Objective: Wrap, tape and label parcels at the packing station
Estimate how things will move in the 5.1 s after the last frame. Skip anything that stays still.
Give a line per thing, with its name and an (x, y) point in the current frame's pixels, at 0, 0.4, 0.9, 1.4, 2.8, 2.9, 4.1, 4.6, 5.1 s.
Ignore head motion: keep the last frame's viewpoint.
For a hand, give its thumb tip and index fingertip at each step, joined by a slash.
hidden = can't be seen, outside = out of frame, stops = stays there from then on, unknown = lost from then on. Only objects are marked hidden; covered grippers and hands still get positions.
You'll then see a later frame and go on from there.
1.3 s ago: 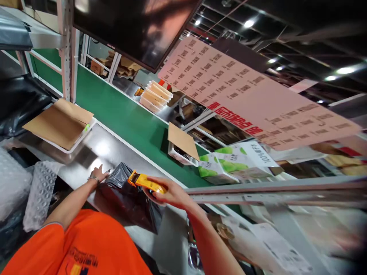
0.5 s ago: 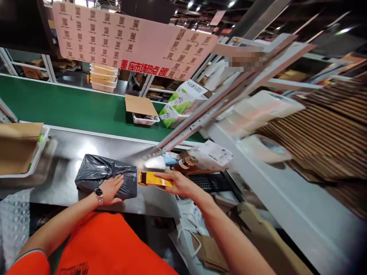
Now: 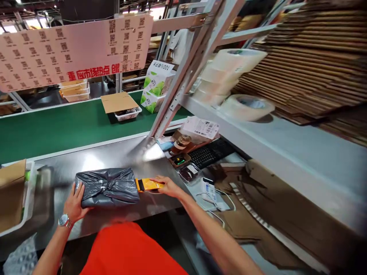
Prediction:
black plastic-wrapped parcel: (107, 188) (108, 170) hidden hidden (98, 212) (98, 212) (110, 200) (107, 201) (89, 174)
yellow tape dispenser: (149, 184) (148, 171) (133, 190) (135, 191) (111, 263) (111, 260) (127, 183) (125, 183) (109, 159)
left hand: (91, 204)/(87, 184) (93, 159)/(88, 158) unknown
right hand: (157, 189)/(150, 181) (154, 174)/(148, 169) (135, 191)/(132, 189) (137, 192)/(134, 190) outside/(108, 258) outside/(107, 254) (136, 188)/(126, 179) (133, 187)/(121, 177) (114, 159)/(104, 154)

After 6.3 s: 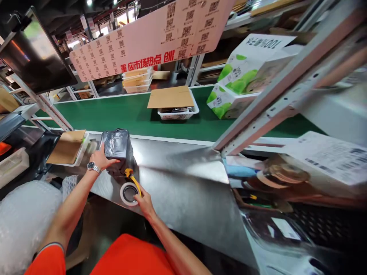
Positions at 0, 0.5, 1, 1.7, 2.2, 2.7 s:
black plastic-wrapped parcel: (117, 150) (110, 160) (109, 162) stops
yellow tape dispenser: (130, 189) (119, 212) (97, 211) (116, 174) (137, 142) (131, 158)
left hand: (117, 162)/(101, 144) (118, 171)/(107, 157) (114, 171)/(105, 156) (97, 167)/(110, 172) (68, 160)/(73, 164) (96, 171)/(93, 165)
right hand: (137, 198)/(133, 184) (124, 219)/(124, 203) (107, 216)/(104, 202) (137, 182)/(126, 171) (148, 142)/(140, 132) (138, 166)/(136, 156)

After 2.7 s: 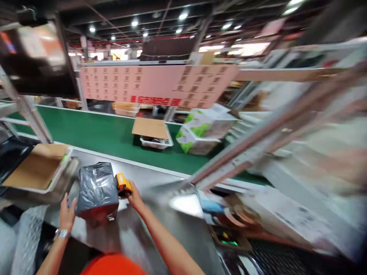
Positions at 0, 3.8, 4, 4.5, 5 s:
black plastic-wrapped parcel: (97, 191) (114, 214) (122, 216) (125, 208) (125, 208)
yellow tape dispenser: (123, 185) (176, 196) stops
left hand: (80, 199)/(76, 189) (83, 196)/(82, 205) (92, 195)/(89, 205) (134, 223)/(125, 205) (146, 244)/(144, 230)
right hand: (128, 195)/(126, 182) (142, 210)/(137, 202) (149, 239)/(148, 224) (209, 250)/(213, 246) (283, 223)/(278, 230)

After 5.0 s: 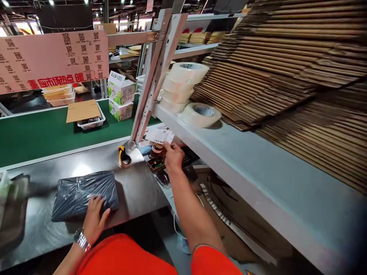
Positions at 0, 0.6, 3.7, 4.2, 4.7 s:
white shipping label: (159, 135) (90, 196) (72, 195) stops
sheet of yellow-red fragile stickers: hidden outside outside (160, 246) (107, 211)
left hand: (107, 208)/(105, 199) (85, 198)/(88, 200) (71, 214)/(67, 202) (111, 211)/(113, 199) (109, 213)/(114, 207)
right hand: (161, 141)/(162, 146) (93, 206)/(90, 203) unknown

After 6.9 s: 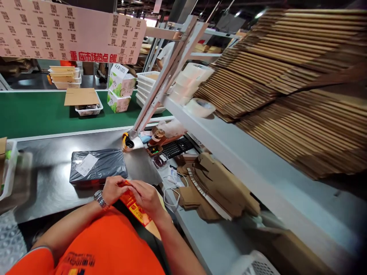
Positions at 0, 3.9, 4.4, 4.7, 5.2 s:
left hand: (129, 186)/(126, 189) (181, 213)/(166, 203) (169, 210)/(159, 201) (128, 206)/(125, 196) (89, 213)/(90, 204)

